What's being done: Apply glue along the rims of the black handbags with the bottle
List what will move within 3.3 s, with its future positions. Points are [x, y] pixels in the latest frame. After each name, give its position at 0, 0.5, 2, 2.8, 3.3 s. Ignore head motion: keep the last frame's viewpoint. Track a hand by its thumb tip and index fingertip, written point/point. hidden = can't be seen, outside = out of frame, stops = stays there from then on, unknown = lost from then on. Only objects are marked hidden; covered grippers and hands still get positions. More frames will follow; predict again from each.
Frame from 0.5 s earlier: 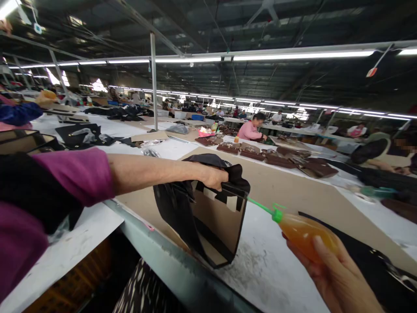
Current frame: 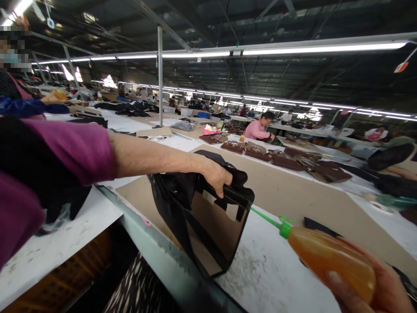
black handbag with tan interior: [203, 211] [204, 213] [207, 217] [210, 215] [211, 216]
amber glue bottle with green nozzle: [330, 255] [352, 266] [323, 260] [305, 286] [289, 301]
left hand: [220, 199]/[217, 195] [227, 194]/[225, 192] [230, 200]/[228, 199] stops

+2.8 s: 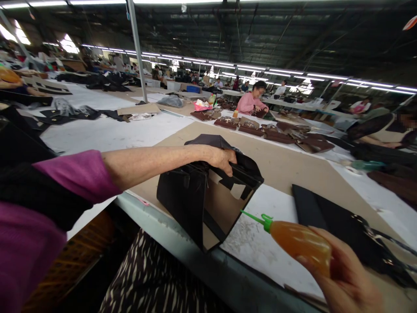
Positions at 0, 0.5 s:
amber glue bottle with green nozzle: [297, 243] [282, 255]
right hand: [303, 259]/[313, 233] [288, 261]/[293, 244]

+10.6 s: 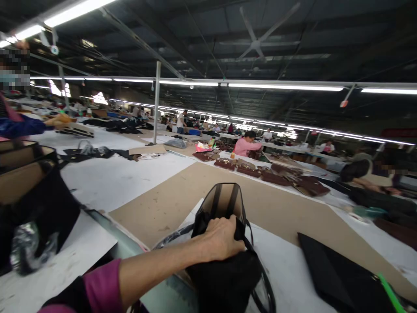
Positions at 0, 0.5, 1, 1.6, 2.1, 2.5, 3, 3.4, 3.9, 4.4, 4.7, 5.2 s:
black handbag with tan interior: [225, 256] [221, 255] [235, 256] [233, 251] [236, 257] [238, 253] [235, 253] [236, 254] [221, 241] [193, 261] [193, 265] [191, 267]
amber glue bottle with green nozzle: hidden hidden [402, 288] [296, 207] [290, 209] [287, 209] [287, 210] [290, 210] [325, 243] [325, 263] [306, 253] [296, 256]
left hand: [243, 244]/[235, 228] [238, 231]/[237, 227] [226, 258]/[235, 256] [218, 218]/[216, 219] [224, 217]/[209, 200] [221, 207]/[211, 203] [211, 206]/[208, 201] [210, 200]/[214, 207] [232, 179]/[230, 180] [229, 215]/[228, 215] [230, 219]/[229, 219] [229, 222]/[228, 223]

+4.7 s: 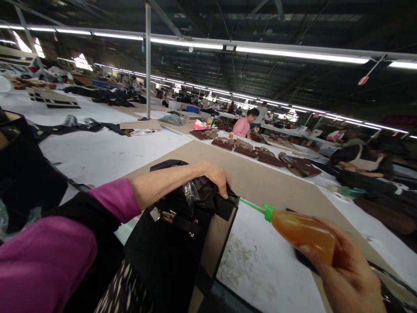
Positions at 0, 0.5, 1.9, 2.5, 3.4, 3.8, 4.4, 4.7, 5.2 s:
black handbag with tan interior: [186, 239] [183, 241] [184, 240] [185, 238] [188, 199] [179, 204] [172, 206] [165, 216] [138, 249]
amber glue bottle with green nozzle: [301, 233] [290, 235] [278, 275] [266, 305] [268, 269] [244, 243] [238, 248] [234, 256] [234, 264]
left hand: [225, 198]/[224, 198] [224, 200]/[223, 201] [222, 204]/[222, 205] [222, 206]/[223, 206] [219, 177]/[221, 178] [212, 185]/[212, 185] [205, 200]/[201, 201] [196, 215]/[194, 216] [154, 258]/[178, 244]
right hand: [300, 246]/[314, 221] [294, 246]/[303, 224] [282, 286]/[287, 261] outside/[272, 286] [275, 267]/[268, 253] [246, 244]/[251, 233] [240, 251]/[245, 237] [236, 259]/[241, 244] [236, 264]/[240, 251]

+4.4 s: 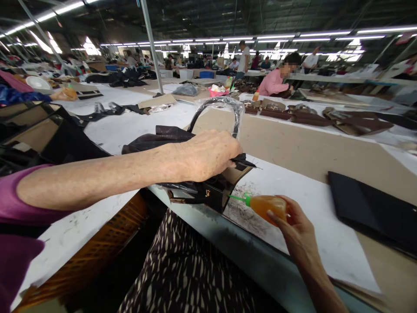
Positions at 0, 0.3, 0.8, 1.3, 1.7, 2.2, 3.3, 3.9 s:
black handbag with tan interior: [195, 170] [189, 178] [170, 204] [168, 210] [168, 212] [170, 209] [170, 210] [172, 203]
amber glue bottle with green nozzle: [267, 208] [263, 214] [262, 220] [263, 227] [261, 234] [259, 247] [256, 259] [267, 263]
left hand: [228, 163]/[225, 164] [220, 176]/[218, 177] [185, 211]/[205, 201] [189, 217]/[206, 203] [190, 216]/[205, 201] [191, 212]/[205, 201] [189, 211]/[205, 199] [190, 205]/[207, 195]
right hand: [269, 210]/[275, 198] [264, 216]/[270, 204] [264, 220]/[268, 210] [265, 223]/[265, 214] [264, 230]/[262, 220] [261, 242]/[258, 230] [259, 252]/[249, 241] [269, 264]/[267, 242]

